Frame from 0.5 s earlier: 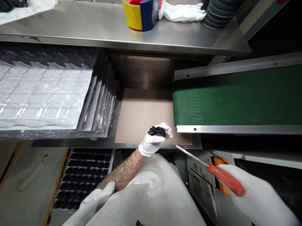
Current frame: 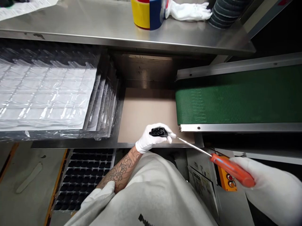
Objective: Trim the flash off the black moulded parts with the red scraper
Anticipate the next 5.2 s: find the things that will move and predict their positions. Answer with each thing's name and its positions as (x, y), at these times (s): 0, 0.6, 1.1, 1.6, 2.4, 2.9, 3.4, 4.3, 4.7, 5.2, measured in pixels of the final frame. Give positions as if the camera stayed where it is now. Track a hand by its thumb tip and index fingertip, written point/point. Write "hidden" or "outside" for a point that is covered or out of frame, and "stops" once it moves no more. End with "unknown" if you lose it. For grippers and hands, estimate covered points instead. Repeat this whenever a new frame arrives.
black moulded part: (158, 132) (159, 134) (158, 136) (152, 138) (156, 139) (154, 143) (152, 142) (152, 130) (148, 128) (152, 134)
red-handled scraper: hidden (205, 152) (197, 153) (195, 162) (192, 162) (183, 163) (192, 152) (188, 154) (179, 158) (186, 161)
left hand: (168, 141)/(169, 132) (156, 130)/(164, 127) (155, 136)/(162, 131) (160, 142)/(162, 134) (158, 145)/(156, 138) (155, 142)/(157, 138) (157, 146)/(157, 138) (151, 128)/(154, 128) (146, 126)/(151, 126) (149, 131)/(155, 133)

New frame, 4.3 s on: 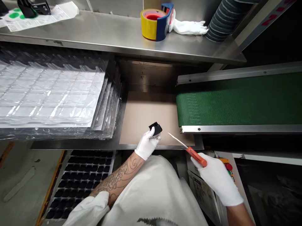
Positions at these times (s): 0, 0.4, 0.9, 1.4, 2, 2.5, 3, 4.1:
black moulded part: (156, 129) (152, 127) (156, 132) (161, 136) (158, 143) (153, 132) (148, 129) (146, 138)
red-handled scraper: (191, 151) (183, 156) (189, 156) (200, 159) (197, 151) (194, 157) (183, 157) (187, 154)
left hand: (155, 127)/(157, 128) (150, 126)/(154, 126) (153, 129)/(159, 132) (166, 141)/(164, 135) (159, 145)/(163, 136) (156, 135)/(155, 129) (147, 128)/(151, 127) (146, 139)/(149, 132)
right hand: (194, 160)/(196, 166) (188, 163)/(192, 170) (194, 166)/(195, 173) (210, 170)/(210, 176) (209, 164)/(210, 170) (211, 170)/(206, 172) (197, 165)/(194, 168) (192, 159)/(198, 167)

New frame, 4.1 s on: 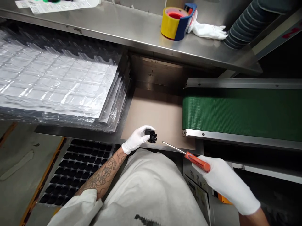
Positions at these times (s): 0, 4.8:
black moulded part: (151, 136) (185, 149)
red-handled scraper: (190, 156) (197, 160)
left hand: (151, 137)/(154, 130) (192, 159)/(182, 145)
right hand: (195, 162)/(200, 170) (190, 160)/(186, 159)

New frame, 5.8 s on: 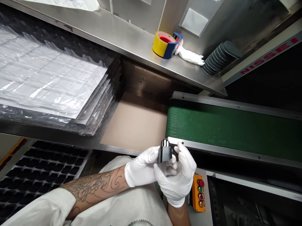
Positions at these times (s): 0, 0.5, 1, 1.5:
black moulded part: (165, 152) (169, 159) (173, 156) (189, 156)
left hand: (161, 154)/(170, 156) (166, 161)/(171, 159) (177, 163)/(171, 152) (166, 157)/(165, 151)
right hand: (157, 161)/(183, 152) (162, 163)/(180, 163) (167, 156)/(181, 148) (190, 162)/(186, 148)

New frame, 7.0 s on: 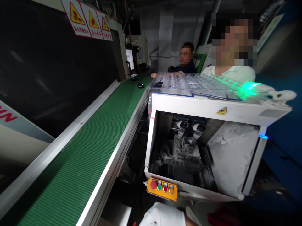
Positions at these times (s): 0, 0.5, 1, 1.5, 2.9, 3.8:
right hand: outside outside outside outside (203, 225)/outside (288, 124)/(276, 118)

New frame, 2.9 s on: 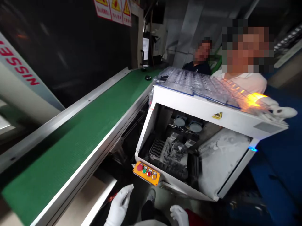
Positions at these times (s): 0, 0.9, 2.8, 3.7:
black moulded part: hidden (178, 128) (93, 203) outside
black moulded part: hidden (196, 134) hidden outside
left hand: (130, 192)/(133, 187) (172, 135)/(170, 128) (106, 201)/(110, 189) outside
right hand: (172, 207)/(171, 211) (278, 140)/(268, 133) unknown

